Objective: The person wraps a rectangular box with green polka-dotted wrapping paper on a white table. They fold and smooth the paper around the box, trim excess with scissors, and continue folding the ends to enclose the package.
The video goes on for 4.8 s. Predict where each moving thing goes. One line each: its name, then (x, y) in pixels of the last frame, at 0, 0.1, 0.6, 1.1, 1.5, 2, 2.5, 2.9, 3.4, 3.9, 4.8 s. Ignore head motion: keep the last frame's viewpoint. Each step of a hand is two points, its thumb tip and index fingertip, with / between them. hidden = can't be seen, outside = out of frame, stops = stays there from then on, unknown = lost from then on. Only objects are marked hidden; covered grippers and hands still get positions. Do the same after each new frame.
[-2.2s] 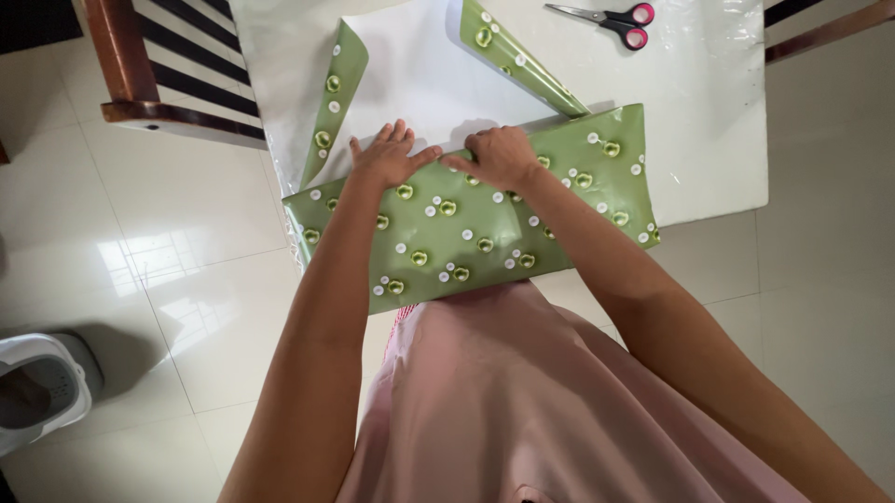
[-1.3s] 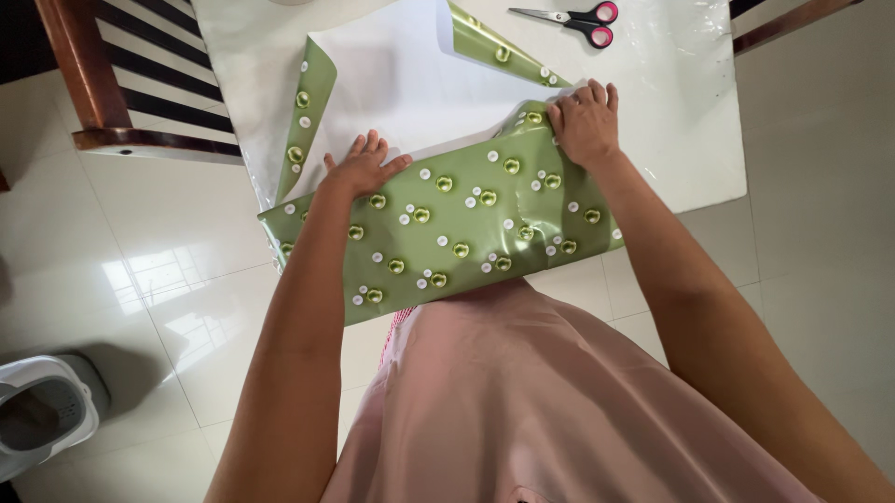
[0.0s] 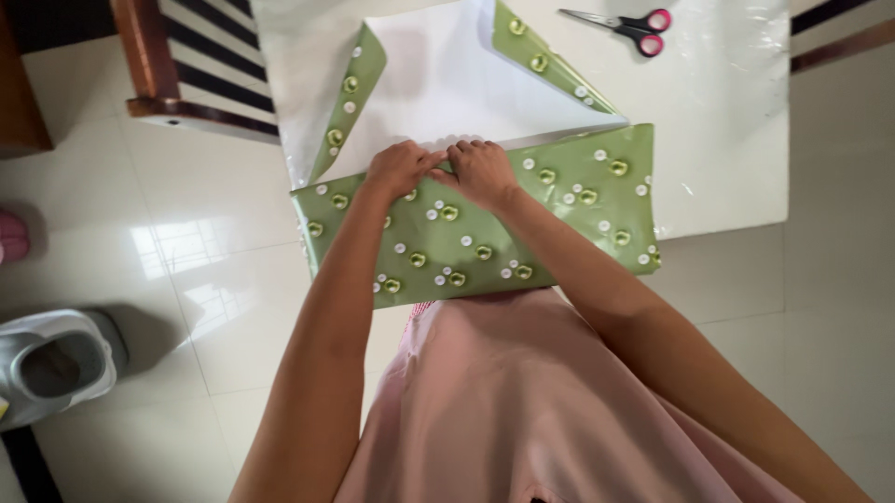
box in green dotted wrapping paper: (478, 210) (479, 212) (499, 218) (502, 216) (502, 216) (500, 215) (499, 220) (508, 222) stops
left hand: (444, 155)/(427, 168) (447, 155)/(428, 168) (397, 183)/(375, 186) (313, 182)/(333, 212) (311, 173)/(329, 188) (324, 175)/(338, 181) (355, 173)/(314, 154) (365, 170)/(341, 141) (320, 155)/(315, 156) (321, 155)/(317, 158) (421, 172)/(377, 114)
right hand: (435, 174)/(460, 162) (432, 174)/(456, 161) (446, 177)/(472, 168) (455, 171)/(480, 164) (455, 170)/(481, 162) (459, 169)/(482, 161) (460, 175)/(473, 165) (433, 179)/(443, 177) stops

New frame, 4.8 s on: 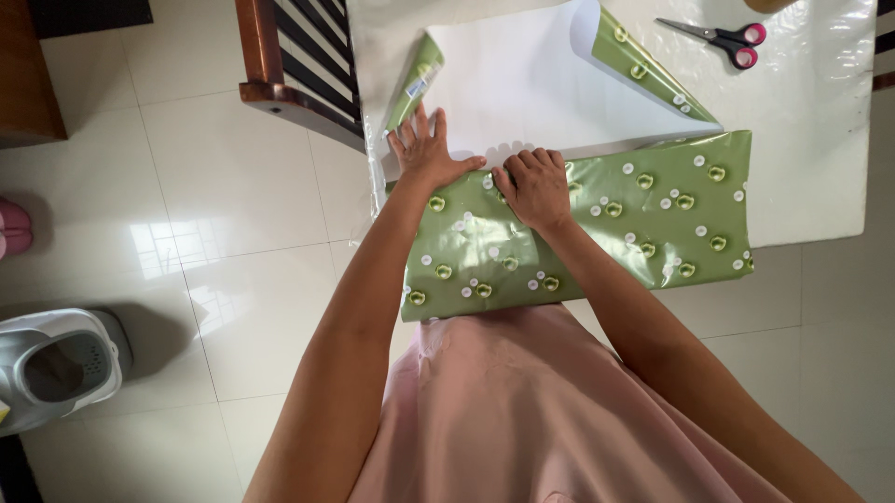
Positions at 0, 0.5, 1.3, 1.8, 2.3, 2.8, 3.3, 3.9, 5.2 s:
box in green dotted wrapping paper: (573, 217) (572, 203) (535, 179) (538, 173) (539, 170) (541, 179) (544, 184) (543, 177) (520, 190)
left hand: (483, 167)/(437, 110) (459, 173)/(419, 77) (432, 154)/(368, 63) (429, 149)/(369, 59) (453, 113)/(429, 85) (483, 141)/(466, 133) (482, 148)/(461, 131) (530, 155)/(498, 125) (547, 214)/(521, 236)
right hand: (497, 170)/(510, 175) (496, 164)/(509, 167) (461, 149)/(482, 149) (456, 143)/(479, 142) (458, 147)/(478, 146) (470, 145)/(479, 148) (524, 141)/(529, 120) (557, 125)/(573, 118) (568, 116)/(584, 107)

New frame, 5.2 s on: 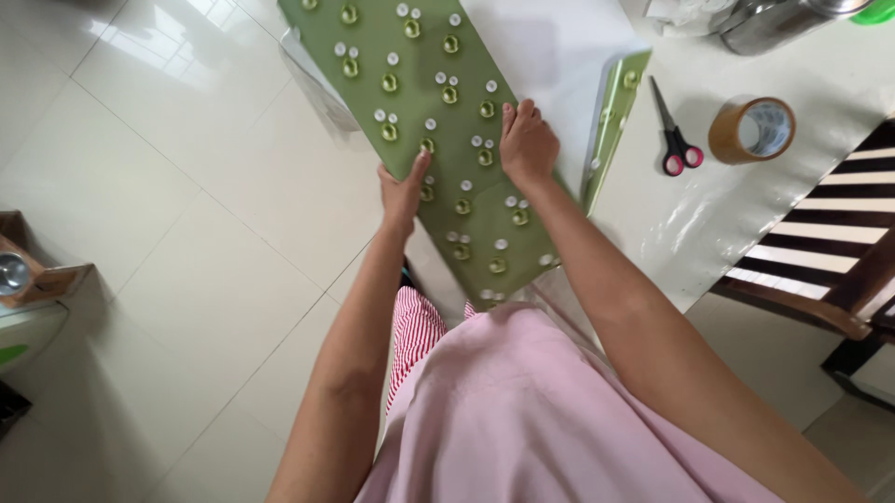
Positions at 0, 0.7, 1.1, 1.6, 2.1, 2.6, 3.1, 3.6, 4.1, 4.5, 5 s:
box in green dotted wrapping paper: (427, 119) (467, 131) (472, 129) (462, 115) (454, 76) (448, 65) (438, 74) (438, 74) (437, 79) (439, 59) (457, 71)
left hand: (426, 155)/(394, 158) (435, 121)/(393, 117) (440, 115)/(398, 103) (510, 107)/(487, 55) (530, 116)/(492, 55) (528, 114)/(490, 50) (517, 100)/(504, 26) (514, 94)/(502, 27) (514, 93)/(500, 30) (519, 96)/(502, 26) (530, 98)/(514, 30)
right hand: (508, 106)/(523, 115) (515, 118)/(530, 127) (519, 120)/(535, 129) (510, 124)/(522, 129) (536, 10)/outside outside outside outside outside outside (557, 89)/(523, 81)

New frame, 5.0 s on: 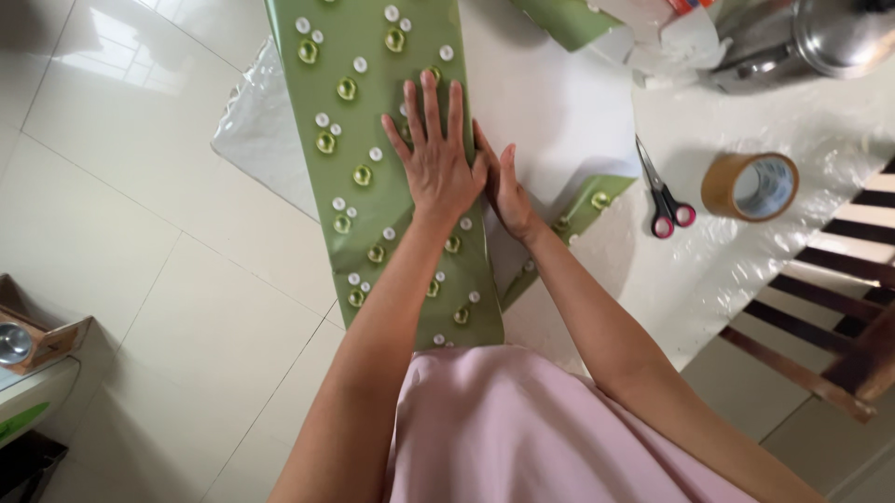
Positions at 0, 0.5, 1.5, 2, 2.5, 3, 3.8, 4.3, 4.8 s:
box in green dotted wrapping paper: (392, 133) (406, 148) (404, 175) (407, 174) (402, 169) (398, 176) (387, 180) stops
left hand: (483, 149)/(452, 80) (492, 144)/(462, 86) (497, 239)/(478, 189) (498, 260)/(472, 184) (495, 251)/(467, 178) (498, 245)/(467, 176) (462, 236)/(450, 179) (405, 205)/(344, 162) (369, 216)/(325, 208)
right hand: (512, 147)/(473, 126) (527, 193)/(483, 172) (520, 267)/(494, 238) (508, 280)/(505, 251) (519, 286)/(518, 261) (514, 226)/(483, 199) (487, 236)/(481, 199) (480, 241)/(479, 202) (482, 224)/(473, 208)

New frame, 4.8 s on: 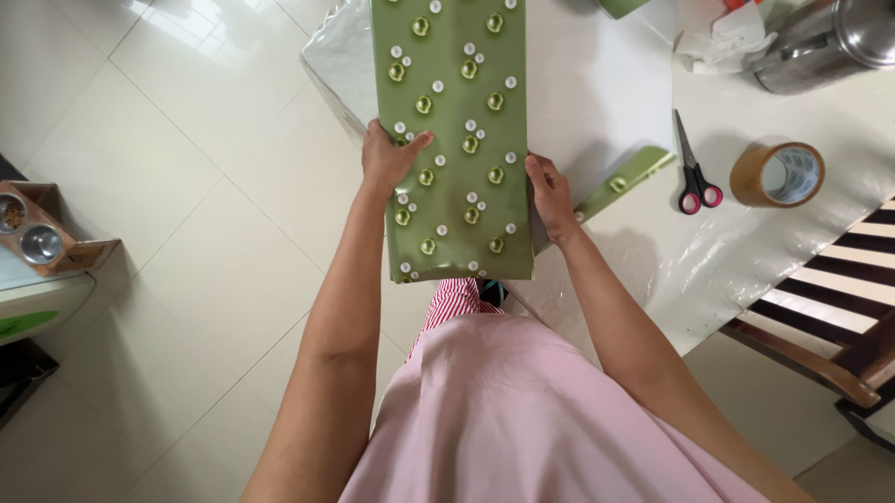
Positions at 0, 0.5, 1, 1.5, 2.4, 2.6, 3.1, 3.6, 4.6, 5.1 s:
box in green dotted wrapping paper: (453, 109) (455, 109) (459, 103) (457, 101) (466, 118) (465, 116) (470, 103) (481, 100) (478, 109) (473, 122)
black and pink scissors: (692, 168) (692, 168) (692, 168) (692, 168) (692, 168) (692, 168) (692, 168) (692, 168) (692, 168) (715, 115)
left hand: (430, 137)/(390, 125) (433, 138)/(372, 108) (523, 194)/(519, 148) (524, 194)/(517, 138) (542, 197)/(527, 140) (570, 225)/(571, 186) (551, 287)/(565, 240) (578, 262)/(576, 204) (599, 253)/(583, 193) (593, 252)/(580, 195)
right hand: (530, 161)/(521, 154) (528, 162)/(521, 154) (531, 152)/(522, 147) (543, 224)/(534, 189) (551, 250)/(583, 211) (554, 248)/(581, 208) (570, 240)/(586, 203) (579, 215)/(597, 175) (598, 216)/(601, 180) (692, 161)/(709, 139)

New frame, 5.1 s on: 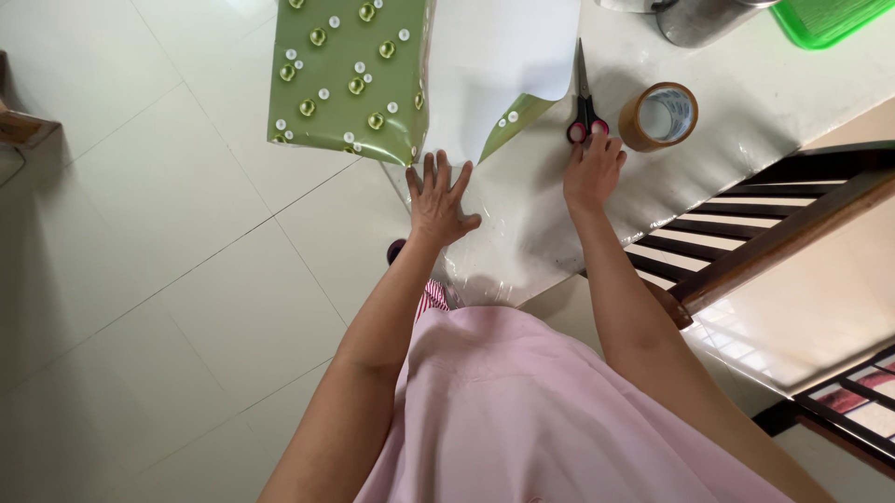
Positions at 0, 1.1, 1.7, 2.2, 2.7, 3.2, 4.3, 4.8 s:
box in green dotted wrapping paper: (361, 59) (365, 58) (366, 55) (378, 52) (376, 61) (379, 58) (392, 54) (391, 53)
black and pink scissors: (583, 98) (555, 188) (509, 241) (485, 226) (477, 218) (472, 206) (466, 199) (466, 184)
left hand: (474, 223)/(468, 162) (478, 226)/(475, 162) (467, 199)/(475, 155) (465, 209)/(474, 159) (462, 213)/(466, 159) (458, 212)/(462, 159) (455, 208)/(457, 155) (454, 204)/(457, 153)
right hand: (577, 147)/(594, 127) (551, 214)/(566, 220) (506, 265)/(519, 273) (476, 246)/(477, 260) (468, 237)/(479, 259) (459, 227)/(475, 254) (451, 219)/(469, 245) (445, 205)/(471, 234)

